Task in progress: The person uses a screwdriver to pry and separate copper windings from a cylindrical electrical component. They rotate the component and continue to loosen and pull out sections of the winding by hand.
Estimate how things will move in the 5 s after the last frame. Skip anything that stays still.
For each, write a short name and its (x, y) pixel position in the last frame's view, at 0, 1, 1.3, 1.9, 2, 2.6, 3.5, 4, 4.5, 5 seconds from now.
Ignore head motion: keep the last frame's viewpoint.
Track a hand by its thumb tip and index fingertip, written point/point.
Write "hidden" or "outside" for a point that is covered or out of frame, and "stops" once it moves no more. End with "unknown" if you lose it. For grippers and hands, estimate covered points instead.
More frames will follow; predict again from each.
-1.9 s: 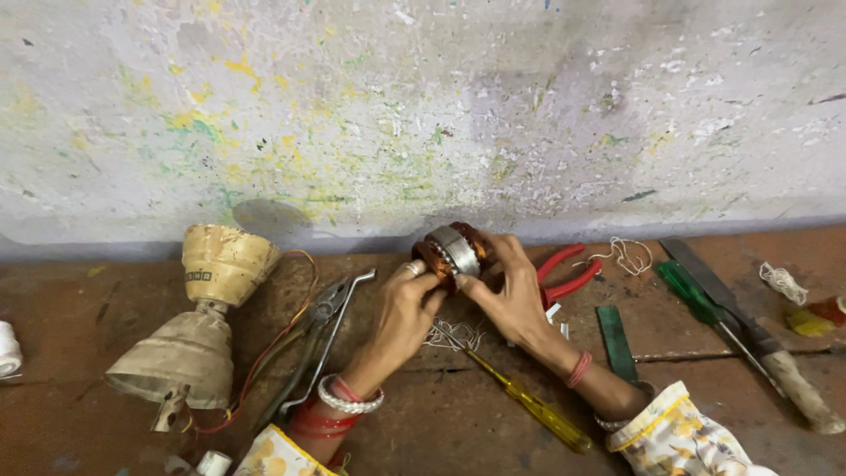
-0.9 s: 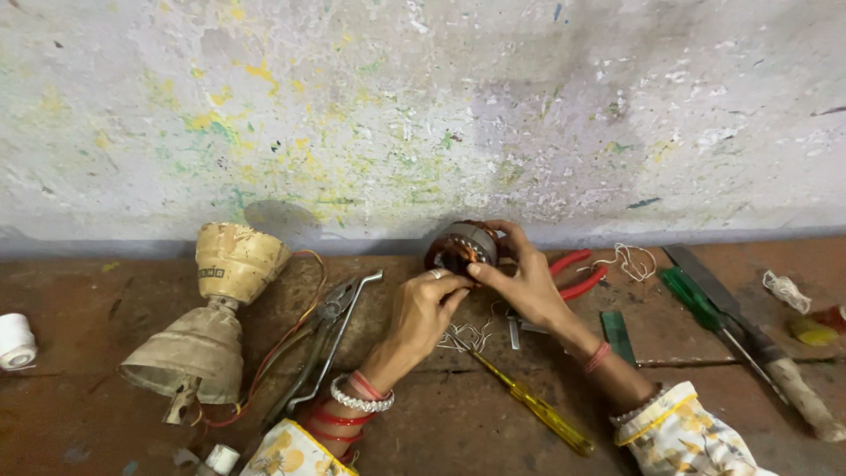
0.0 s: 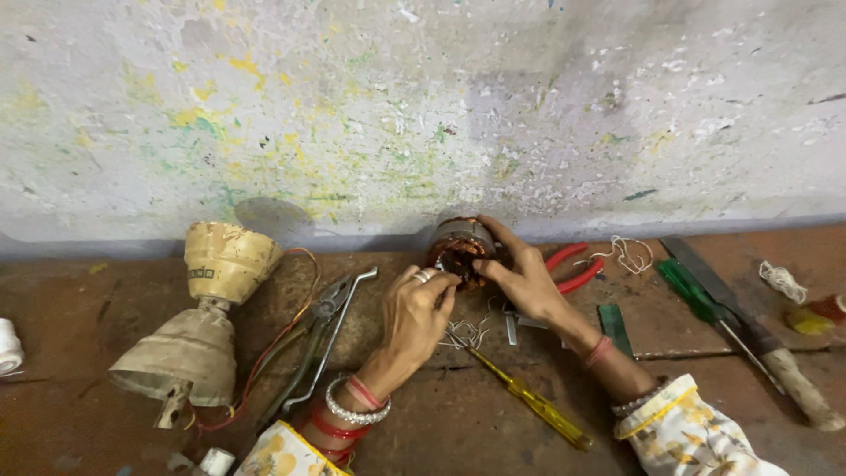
cylindrical motor stator with copper windings: (463, 251) (459, 250) (452, 258) (443, 270) (444, 269) (449, 268) (441, 257) stops
left hand: (451, 288)/(455, 278) (460, 287)/(450, 284) (434, 278)/(430, 273) (404, 279)/(418, 265) (410, 277)/(419, 263) (472, 296)/(409, 229) (430, 263)/(414, 230) (436, 272)/(420, 230) (436, 278)/(416, 229) (443, 282)/(416, 230)
right hand: (479, 265)/(485, 217) (478, 281)/(483, 226) (464, 300)/(477, 241) (490, 293)/(484, 282) (492, 285)/(484, 276) (460, 308)/(477, 304) (467, 290)/(458, 273) (458, 290)/(455, 283) (477, 286)/(467, 274) (473, 282)/(481, 273)

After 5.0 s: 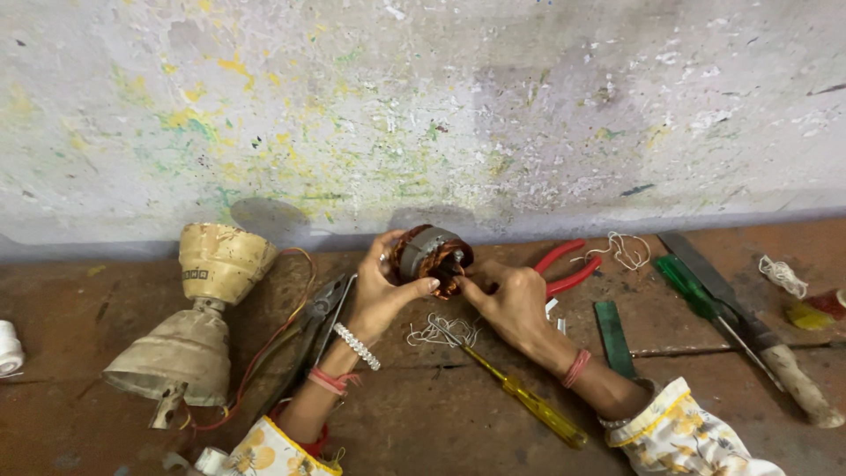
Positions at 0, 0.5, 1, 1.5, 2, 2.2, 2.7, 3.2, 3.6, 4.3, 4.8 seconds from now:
left hand: (435, 283)/(408, 231) (436, 287)/(411, 233) (436, 290)/(412, 236) (428, 278)/(404, 236) (431, 284)/(412, 230) (438, 295)/(418, 236) (442, 292)/(418, 234) (433, 289)/(418, 235) (439, 295)/(421, 236) (447, 309)/(437, 258) (447, 300)/(429, 260)
right hand: (466, 281)/(475, 273) (459, 302)/(468, 300) (458, 297)/(460, 269) (458, 292)/(457, 263) (460, 286)/(457, 270) (473, 282)/(468, 272) (452, 305)/(461, 285) (453, 289)/(450, 290) (454, 300)/(465, 296) (462, 303)/(483, 306) (463, 294)/(468, 298)

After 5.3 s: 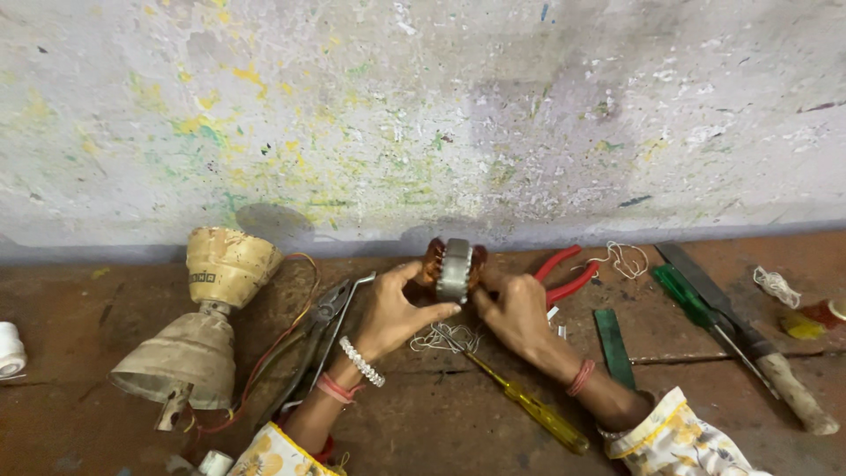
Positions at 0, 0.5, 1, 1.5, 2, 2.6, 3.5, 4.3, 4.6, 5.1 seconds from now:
cylindrical motor stator with copper windings: (455, 270) (437, 259) (444, 262) (428, 269) (427, 265) (426, 269) (426, 270) (434, 270) stops
left hand: (451, 311)/(440, 278) (439, 295)/(441, 280) (444, 288)/(406, 218) (443, 267)/(409, 234) (434, 276)/(407, 232) (434, 282)/(399, 237) (435, 288)/(404, 236) (439, 308)/(418, 239) (438, 301)/(419, 243) (436, 292)/(422, 242)
right hand: (481, 291)/(479, 283) (458, 287)/(472, 248) (471, 272)/(476, 235) (468, 292)/(456, 274) (456, 288)/(459, 274) (457, 303)/(444, 281) (471, 294)/(451, 275) (451, 308)/(460, 297) (456, 302)/(464, 298) (465, 289)/(460, 282)

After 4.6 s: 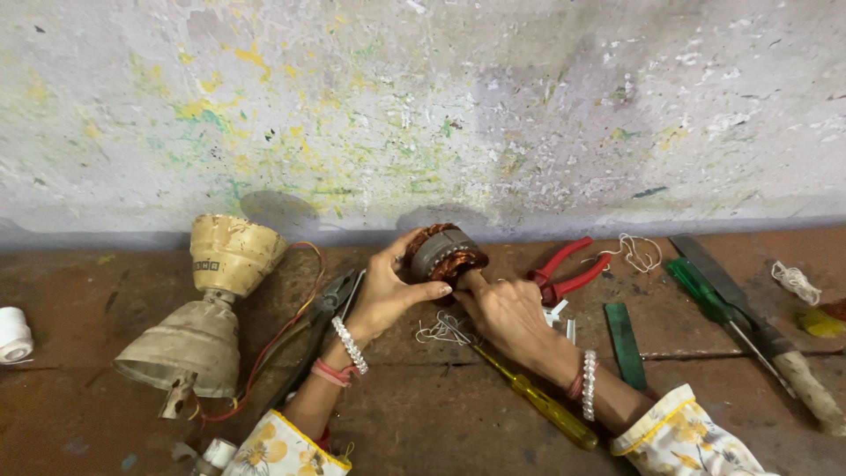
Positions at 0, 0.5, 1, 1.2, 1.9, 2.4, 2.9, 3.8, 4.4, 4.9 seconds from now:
left hand: (447, 291)/(428, 231) (445, 282)/(432, 230) (444, 282)/(422, 228) (445, 282)/(424, 230) (451, 286)/(431, 231) (445, 279)/(425, 229) stops
right hand: (465, 292)/(473, 288) (475, 279)/(470, 272) (467, 296)/(468, 287) (466, 296)/(466, 280) (464, 281)/(475, 280) (468, 288)/(467, 276) (464, 281)/(464, 273) (476, 293)/(458, 267) (474, 303)/(463, 279) (461, 305)/(459, 276)

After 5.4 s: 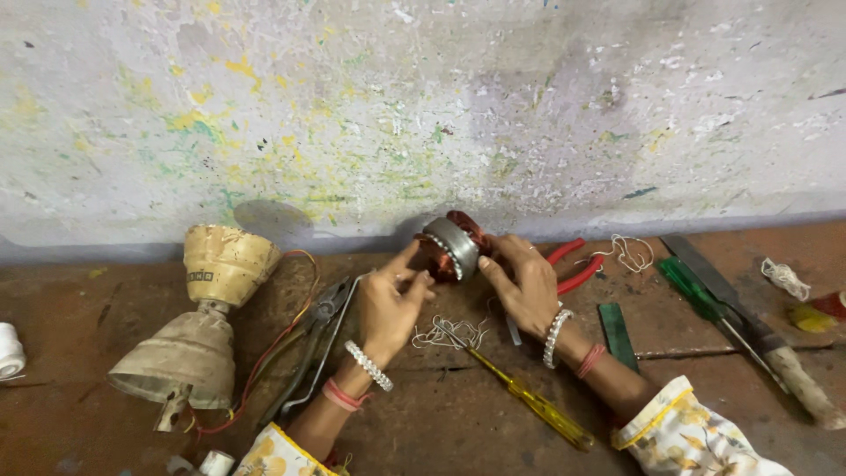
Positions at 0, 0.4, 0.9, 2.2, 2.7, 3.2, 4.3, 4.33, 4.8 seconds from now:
cylindrical motor stator with copper windings: (452, 246) (462, 250) (463, 257) (439, 266) stops
left hand: (426, 274)/(416, 240) (434, 278)/(434, 254) (461, 297)/(427, 217) (448, 293)/(428, 253) (440, 291)/(425, 248) (443, 291)/(429, 249) (439, 284)/(424, 249) (439, 285)/(424, 249) (442, 290)/(427, 252)
right hand: (479, 264)/(488, 236) (457, 288)/(495, 214) (491, 285)/(479, 214) (477, 292)/(480, 276) (482, 298)/(477, 275) (495, 304)/(467, 286) (475, 287)/(473, 269) (473, 288)/(468, 271) (458, 297)/(462, 264)

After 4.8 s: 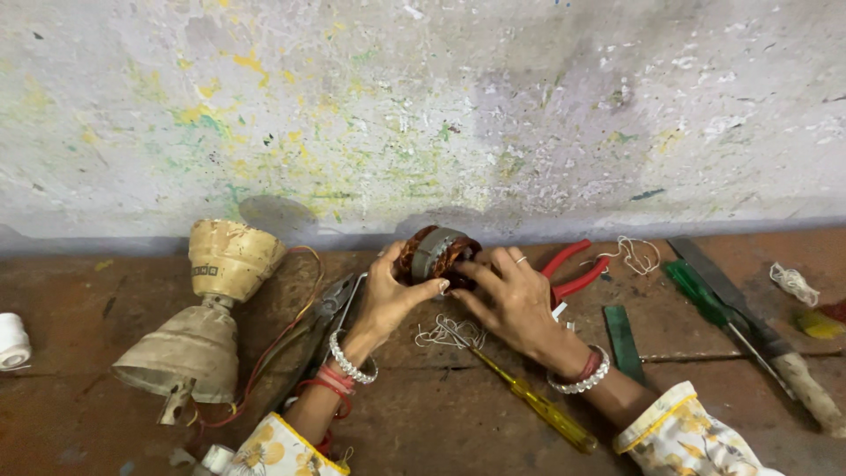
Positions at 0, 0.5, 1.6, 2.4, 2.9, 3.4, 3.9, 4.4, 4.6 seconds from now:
left hand: (444, 285)/(429, 246) (445, 289)/(433, 244) (448, 289)/(436, 247) (437, 281)/(426, 247) (443, 284)/(423, 249) (430, 278)/(412, 241) (430, 279)/(412, 241) (434, 290)/(421, 246) (433, 289)/(421, 244)
right hand: (460, 292)/(464, 259) (473, 273)/(475, 265) (463, 281)/(468, 275) (464, 291)/(481, 272) (503, 272)/(514, 274) (491, 283)/(501, 255) (481, 267)/(487, 264) (457, 294)/(462, 275) (451, 285)/(460, 274)

